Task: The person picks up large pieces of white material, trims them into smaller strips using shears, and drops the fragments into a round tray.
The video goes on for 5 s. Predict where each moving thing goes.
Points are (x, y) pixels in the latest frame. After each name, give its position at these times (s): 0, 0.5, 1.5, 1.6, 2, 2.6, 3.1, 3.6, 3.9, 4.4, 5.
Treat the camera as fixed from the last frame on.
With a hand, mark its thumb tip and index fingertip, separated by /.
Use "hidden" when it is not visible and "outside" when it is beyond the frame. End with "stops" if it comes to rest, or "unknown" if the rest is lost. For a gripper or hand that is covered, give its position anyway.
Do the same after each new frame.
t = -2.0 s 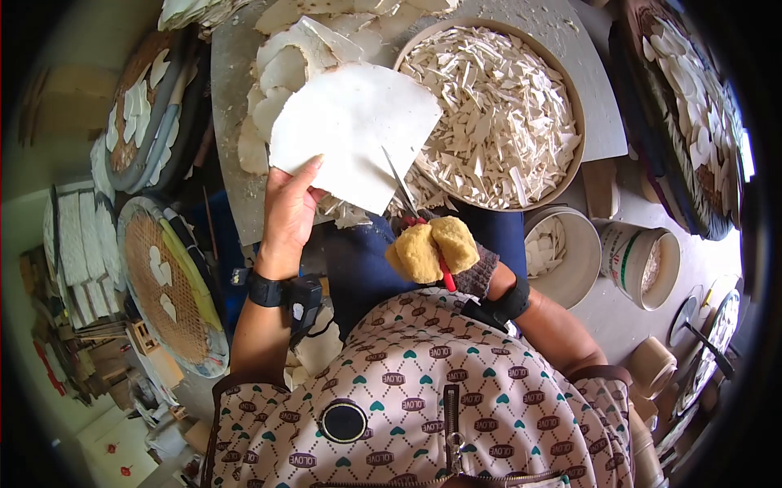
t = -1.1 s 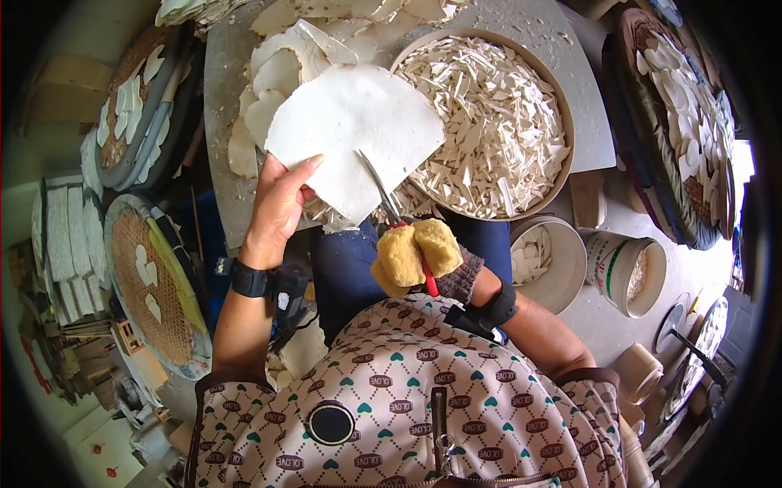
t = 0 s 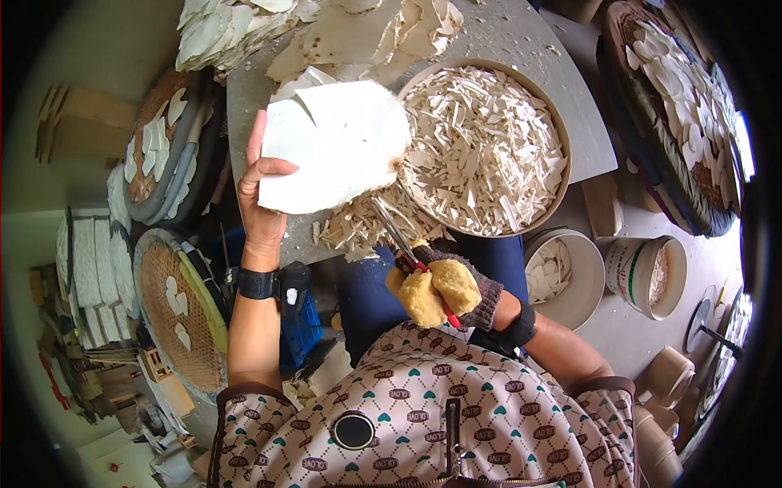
red shears with yellow padded handles: (415, 264) (420, 256) (412, 250) (411, 250) (413, 246) (421, 231) (399, 236) (423, 235) (447, 238) (447, 239) (440, 235)
broad smooth white slice: (332, 144) (360, 167) (364, 172) (364, 171) (359, 171) (305, 156) (329, 170) (361, 181) (385, 227) (363, 185) (364, 184)
left hand: (293, 172)/(295, 175) (335, 193)/(335, 201) (333, 193)/(333, 203) (331, 191)/(331, 205) (332, 192)/(331, 187) (305, 172)/(302, 158) (334, 185)/(301, 157) (363, 198)/(334, 163) (380, 242)/(365, 191) (341, 203)/(338, 189) (381, 186)/(372, 168)
right hand: (427, 258)/(406, 266) (451, 265)/(422, 260) (435, 263)/(407, 256) (434, 264)/(407, 255) (415, 275)/(399, 251) (430, 264)/(405, 246) (398, 265)/(385, 246) (432, 251)/(416, 242) (450, 259)/(436, 247) (434, 275)/(428, 257) (427, 275)/(421, 253)

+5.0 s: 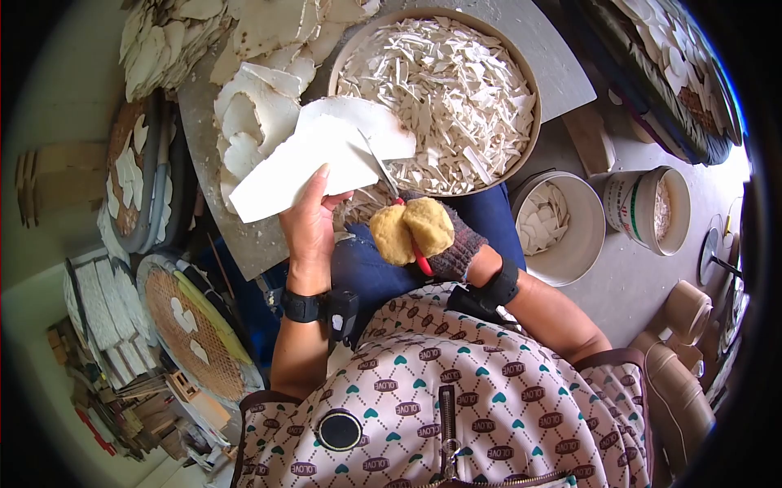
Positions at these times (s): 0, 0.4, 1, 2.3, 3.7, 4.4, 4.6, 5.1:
red shears with yellow padded handles: (401, 204) (397, 207) (398, 212) (399, 209) (382, 224) (396, 196) (394, 201) (390, 233)
broad smooth white slice: (305, 168) (300, 169) (305, 181) (321, 173) (293, 159) (324, 201) (318, 216) (217, 207)
left hand: (322, 167)/(312, 150) (315, 171)/(304, 153) (319, 184)/(312, 164) (319, 177)/(280, 152) (273, 160)/(287, 152) (288, 227)/(285, 199) (285, 242)/(286, 215) (174, 236)/(174, 219)
right hand: (394, 250)/(384, 227) (391, 258)/(381, 230) (393, 245)/(384, 231) (394, 249)/(386, 233) (406, 241)/(381, 238) (398, 232)/(379, 216) (407, 211)/(376, 209) (397, 268)/(389, 250)

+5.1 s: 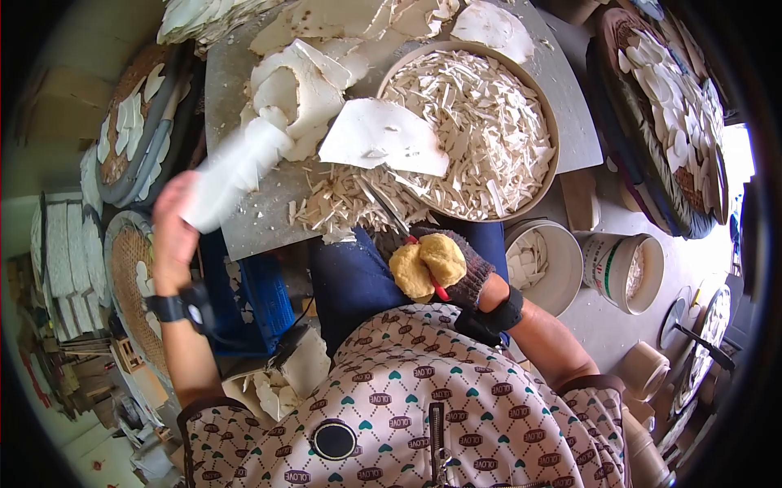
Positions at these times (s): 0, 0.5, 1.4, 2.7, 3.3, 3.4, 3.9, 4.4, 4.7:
red shears with yellow padded handles: (411, 242) (400, 270) (389, 272) (386, 249) (400, 246) (397, 244) (378, 224) (387, 225) (391, 224)
white half slice with brown spot: (384, 137) (387, 132) (243, 189) hidden hidden hidden hidden hidden hidden
small jagged white slice: (267, 133) (267, 133) (267, 133) (267, 133) (273, 140) (280, 150) (317, 162) (338, 164) (335, 161)
left hand: (181, 191)/(184, 173) (318, 145)/(350, 121) (221, 243)/(226, 228) (249, 169)/(252, 160) (256, 153)/(258, 137) (255, 167)/(261, 152) (311, 175)/(282, 155) (330, 177)/(310, 153) (333, 172)/(313, 146)
right hand: (411, 276)/(406, 258) (407, 301)/(395, 275) (390, 291)/(376, 280) (385, 283)/(378, 261) (399, 269)/(392, 253) (399, 265)/(390, 251) (383, 251)/(368, 239) (398, 234)/(376, 234) (390, 243)/(375, 243)

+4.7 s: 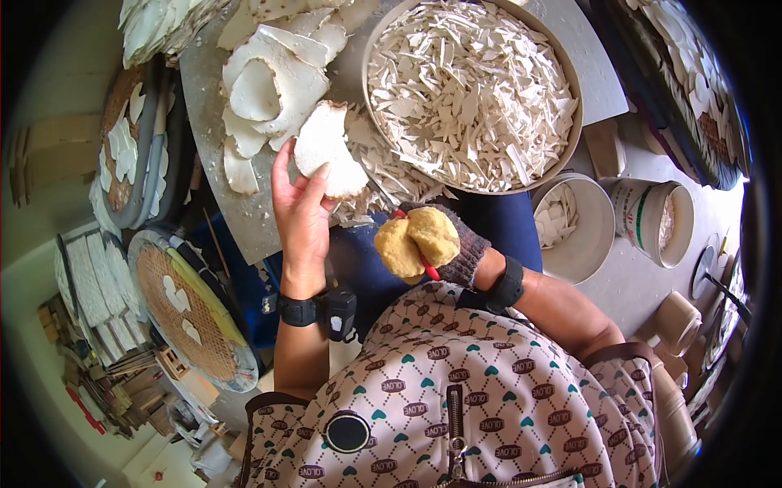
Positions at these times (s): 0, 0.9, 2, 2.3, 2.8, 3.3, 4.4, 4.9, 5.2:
red shears with yellow padded handles: (401, 215) (401, 209) (397, 216) (397, 216) (400, 213) (405, 214) (383, 214) (378, 243) (375, 286)
small jagged white slice: (328, 151) (331, 184) (327, 184) (324, 183) (326, 173) (335, 173) (322, 194) (296, 218) hidden
left hand: (325, 168)/(299, 140) (323, 201)/(300, 174) (326, 185)/(297, 164) (324, 185)/(295, 162) (324, 179)/(297, 157) (328, 179)/(310, 152) (311, 188)/(298, 163) (281, 220)/(272, 194) (245, 219)/(243, 204)
right hand: (402, 238)/(387, 238) (396, 249)/(382, 230) (389, 252)/(378, 238) (394, 262)/(383, 244) (396, 261)/(382, 236) (401, 256)/(391, 237) (388, 238)/(373, 236) (392, 284)/(378, 259) (393, 310)/(376, 287)

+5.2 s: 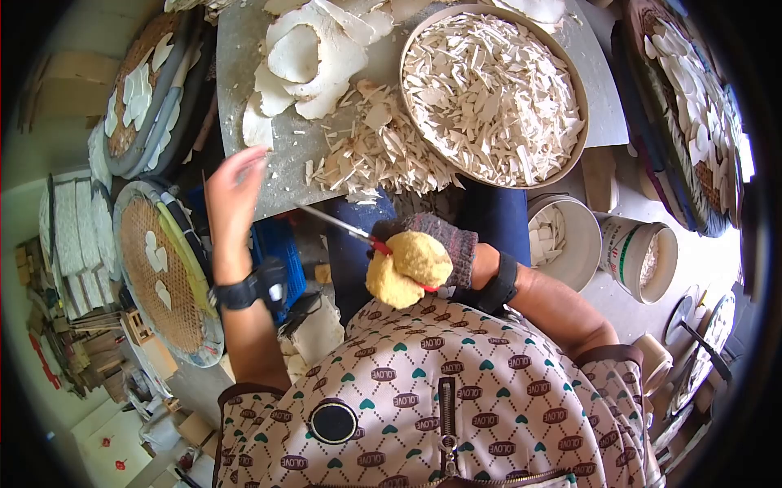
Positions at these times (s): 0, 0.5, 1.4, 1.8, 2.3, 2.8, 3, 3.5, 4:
red shears with yellow padded handles: (381, 248) (414, 205) (418, 188) (418, 192) (418, 193) (394, 249) (396, 265) (414, 235) (420, 188)
small white fragment: (378, 115) (354, 106) (382, 153) (379, 144) (377, 148) hidden hidden hidden hidden
small white fragment: hidden hidden hidden hidden hidden hidden hidden (338, 105) (378, 152)
left hand: (262, 164)/(263, 150) (349, 115)/(345, 109) (372, 151)/(369, 138) (370, 143)/(366, 129) (370, 146)/(367, 135) (238, 187)/(234, 172) (350, 116)/(367, 103) (336, 109)/(335, 104) (377, 149)/(375, 134)
right hand: (395, 275)/(381, 249) (413, 235)/(404, 221) (422, 207)/(405, 202) (407, 237)/(400, 214) (411, 227)/(400, 214) (405, 274)/(393, 254) (410, 291)/(396, 264) (418, 256)/(406, 235) (428, 209)/(406, 202)

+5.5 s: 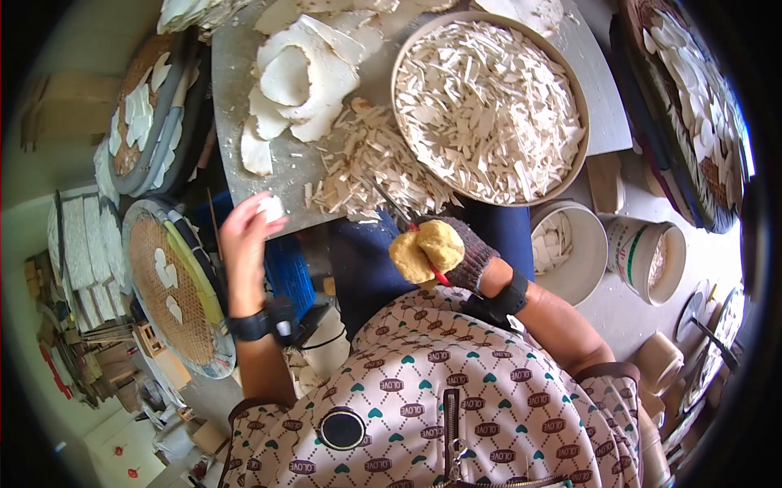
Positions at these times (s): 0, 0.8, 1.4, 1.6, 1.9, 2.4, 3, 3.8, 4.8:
red shears with yellow padded handles: (414, 228) (408, 246) (414, 220) (410, 225) (392, 236) (377, 253) (392, 254) (423, 219) (420, 219)
rounded white slice with brown rim: (286, 76) (262, 82) (344, 175) (332, 182) (274, 244) (244, 292) hidden hidden hidden
large rough-edged white slice: (321, 73) (321, 73) (321, 73) (321, 73) (321, 73) (321, 73) (321, 73) (284, 118) (318, 169)
left hand: (263, 213)/(263, 197) (270, 98)/(266, 93) (321, 187)/(313, 157) (302, 196)/(299, 178) (265, 262)/(259, 248) (253, 318)/(251, 313) (246, 190)/(241, 179) (260, 155)/(248, 136) (312, 200)/(277, 184)
right hand: (414, 269)/(411, 243) (412, 278)/(411, 258) (420, 235)/(398, 232) (416, 242)/(395, 239) (407, 244)/(386, 246) (392, 268)/(377, 268) (402, 285)/(392, 269) (432, 238)/(415, 236) (410, 247)/(395, 237)

